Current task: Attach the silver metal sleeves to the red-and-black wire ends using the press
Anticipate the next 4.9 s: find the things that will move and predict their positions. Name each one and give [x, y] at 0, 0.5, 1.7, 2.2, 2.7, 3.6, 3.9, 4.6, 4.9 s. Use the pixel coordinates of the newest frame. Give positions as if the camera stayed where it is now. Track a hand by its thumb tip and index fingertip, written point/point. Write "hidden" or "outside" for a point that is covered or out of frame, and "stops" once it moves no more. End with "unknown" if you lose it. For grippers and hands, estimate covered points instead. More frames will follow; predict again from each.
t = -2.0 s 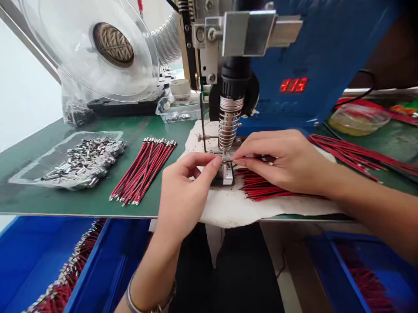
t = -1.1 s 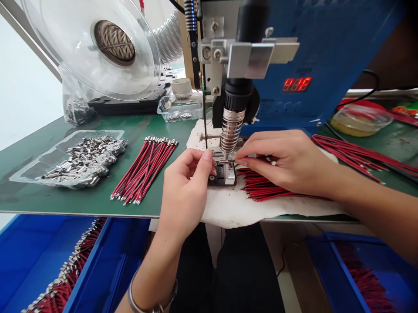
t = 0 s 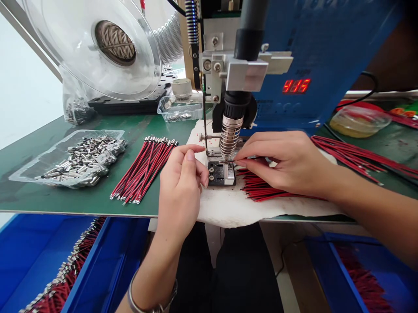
red-and-black wire: [253, 161] [259, 163] [150, 180] hidden hidden hidden hidden hidden hidden
red-and-black wire: hidden hidden hidden [256, 155] [250, 161] [252, 160] [254, 159] [259, 161] [259, 160]
left hand: [198, 150]/[204, 154] [207, 159]/[220, 177] [165, 157]/[150, 172] [114, 152]/[100, 159] unknown
right hand: [243, 160]/[237, 170] [252, 161]/[251, 171] [251, 172]/[247, 178] [248, 158]/[244, 157] [237, 161]/[235, 162] [238, 162]/[237, 166] [237, 162]/[240, 166] stops

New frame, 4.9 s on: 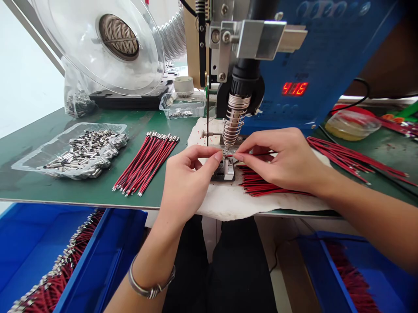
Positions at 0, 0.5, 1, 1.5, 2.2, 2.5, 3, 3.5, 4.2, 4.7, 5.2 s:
left hand: [224, 153]/[221, 156] [224, 153]/[220, 156] [224, 153]/[220, 157] [225, 152]/[221, 156] [224, 154]/[220, 157] [224, 153]/[220, 157] [224, 153]/[220, 157] [224, 153]/[219, 160] [223, 150]/[218, 160] [214, 144]/[213, 166] [212, 145]/[213, 167]

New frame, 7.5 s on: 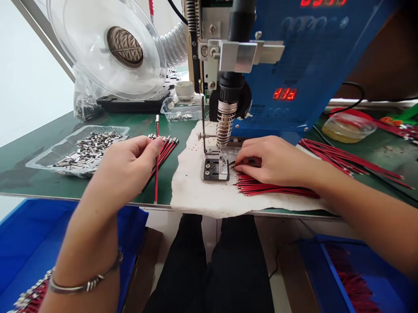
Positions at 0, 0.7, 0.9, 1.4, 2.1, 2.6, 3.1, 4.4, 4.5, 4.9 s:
silver metal sleeve: hidden hidden hidden [101, 142] [192, 152] [195, 163] [206, 155] [218, 155] stops
left hand: [164, 146]/[154, 168] [121, 140]/[103, 147] unknown
right hand: [239, 167]/[237, 169] [240, 162]/[240, 166] [239, 160]/[239, 165] [230, 158]/[228, 161] [232, 159]/[227, 160] [231, 159]/[229, 162] [232, 159]/[229, 163] [230, 157]/[230, 161] stops

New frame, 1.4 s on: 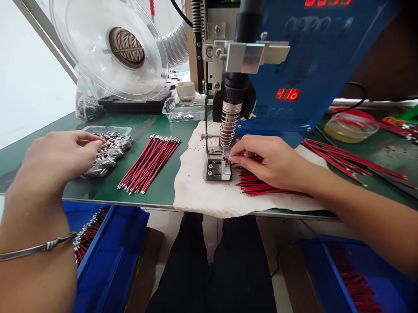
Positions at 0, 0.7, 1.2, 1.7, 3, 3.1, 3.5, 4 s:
silver metal sleeve: [104, 143] [195, 152] [197, 164] [209, 156] [221, 156] stops
left hand: [105, 144]/[103, 149] [194, 157]/[194, 161] [195, 164]/[193, 169] [204, 158]/[202, 162] [220, 156]/[216, 159] stops

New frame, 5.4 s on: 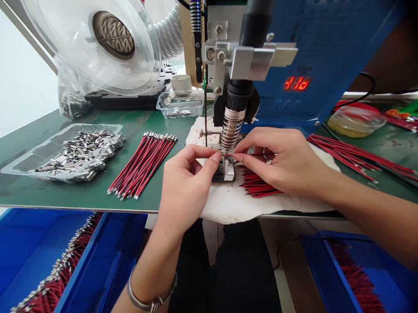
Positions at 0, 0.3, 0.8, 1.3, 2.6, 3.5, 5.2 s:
left hand: [222, 155]/[218, 159] [223, 155]/[218, 160] [224, 155]/[220, 161] [225, 154]/[220, 161] [220, 149]/[217, 169] [194, 145]/[206, 173] [175, 144]/[170, 152]

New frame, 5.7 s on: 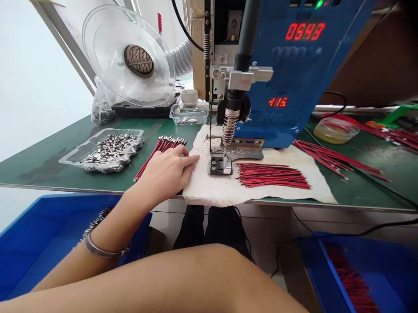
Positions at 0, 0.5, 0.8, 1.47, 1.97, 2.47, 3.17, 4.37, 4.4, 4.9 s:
small silver metal piece: [182, 141] [179, 141] [181, 138] hidden hidden [205, 137] hidden hidden hidden hidden
left hand: [193, 163]/[198, 160] [190, 145]/[191, 150] [194, 144]/[193, 149] [196, 157]/[194, 159] [198, 156]/[192, 157] [214, 145]/[211, 146] [177, 128]/[168, 137] [116, 158]/[111, 159] [116, 159]/[110, 159] [120, 159]/[112, 158]

